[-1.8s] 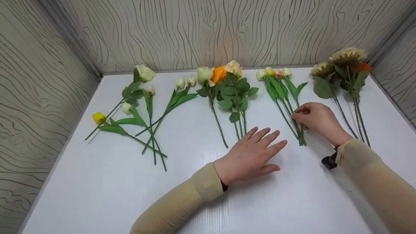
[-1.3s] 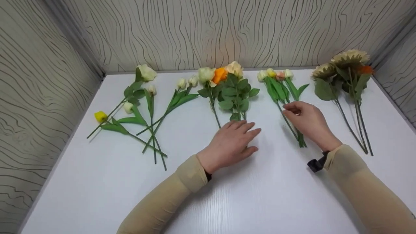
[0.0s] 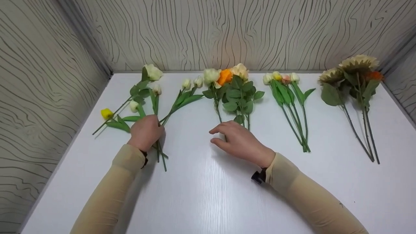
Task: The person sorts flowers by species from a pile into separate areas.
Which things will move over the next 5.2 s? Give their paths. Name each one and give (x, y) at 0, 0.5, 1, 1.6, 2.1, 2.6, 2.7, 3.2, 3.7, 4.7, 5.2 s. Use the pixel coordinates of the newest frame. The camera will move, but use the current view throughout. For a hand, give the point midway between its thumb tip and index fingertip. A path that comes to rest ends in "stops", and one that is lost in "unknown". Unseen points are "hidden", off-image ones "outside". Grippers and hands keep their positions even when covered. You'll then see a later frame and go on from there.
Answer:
white tulip: (173, 110) (169, 105) (179, 111) (247, 91) (257, 88) (253, 88) (251, 88) (273, 89) (303, 105) (299, 104) (299, 103)
left hand: (164, 135) (168, 132) (180, 129) (245, 122) (258, 136) (256, 137) (255, 136) (270, 144) (287, 171) (269, 156) (174, 123)
right hand: (216, 143) (217, 141) (220, 136) (250, 103) (258, 99) (256, 101) (256, 102) (278, 101) (307, 111) (305, 109) (259, 121)

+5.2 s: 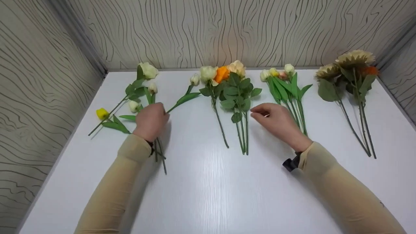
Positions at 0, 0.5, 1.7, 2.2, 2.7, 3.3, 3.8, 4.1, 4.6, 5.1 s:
white tulip: (140, 110) (149, 125) (225, 94) (226, 97) (225, 97) (257, 94) (290, 103) stops
left hand: (172, 122) (156, 137) (232, 104) (233, 108) (233, 107) (259, 121) unknown
right hand: (257, 119) (227, 136) (238, 134) (238, 138) (241, 132) (274, 125) (302, 123) (299, 123) (300, 124) (301, 120)

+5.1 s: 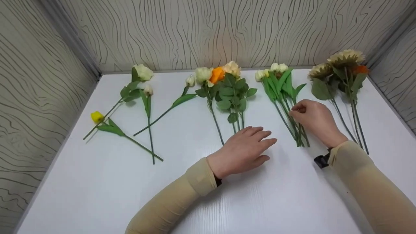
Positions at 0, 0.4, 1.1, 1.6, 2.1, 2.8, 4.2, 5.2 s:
pinkish white tulip: (149, 118) (149, 118) (149, 116) (153, 115) (196, 97) (230, 96) (282, 99) (281, 102)
left hand: (275, 154) (208, 130) (154, 126) (158, 124) (203, 105) (234, 104) (272, 137) (274, 148)
right hand: (296, 119) (275, 118) (207, 149) (211, 143) (235, 133) (241, 133) (291, 112) (291, 118)

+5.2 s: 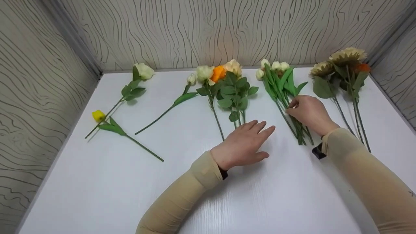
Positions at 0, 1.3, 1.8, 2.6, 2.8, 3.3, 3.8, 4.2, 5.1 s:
white tulip: (172, 107) (173, 107) (171, 108) (176, 105) (187, 97) (257, 97) (260, 101) (289, 93) (304, 104)
left hand: (275, 147) (158, 123) (162, 126) (180, 129) (192, 123) (256, 129) (261, 132) (276, 143) unknown
right hand: (292, 116) (212, 143) (212, 138) (217, 130) (229, 123) (260, 111) (263, 111) (290, 102) (308, 106)

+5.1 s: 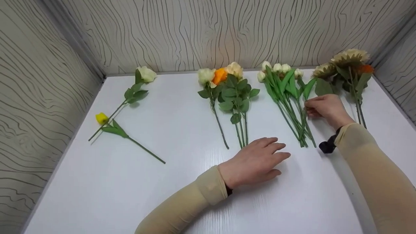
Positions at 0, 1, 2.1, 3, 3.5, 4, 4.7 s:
white rose: (127, 100) (127, 100) (127, 100) (153, 88) (239, 86) (249, 93) (231, 100)
right hand: (310, 108) (315, 101) (215, 144) (226, 130) (250, 104) (250, 107) (235, 109)

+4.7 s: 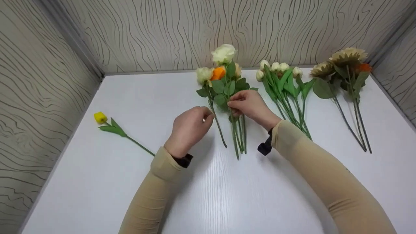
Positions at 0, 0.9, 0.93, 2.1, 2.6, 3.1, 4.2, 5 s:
white rose: (229, 99) (223, 106) stops
yellow tulip: (127, 136) (127, 136) (127, 136) (115, 141) (126, 139) (169, 115) (232, 102) (306, 96)
left hand: (219, 124) (218, 129) (218, 129) (115, 143) (132, 142) (174, 116) (238, 107) (292, 165)
right hand: (233, 108) (230, 108) (231, 108) (210, 141) (217, 139) (227, 132) (242, 125) (310, 103)

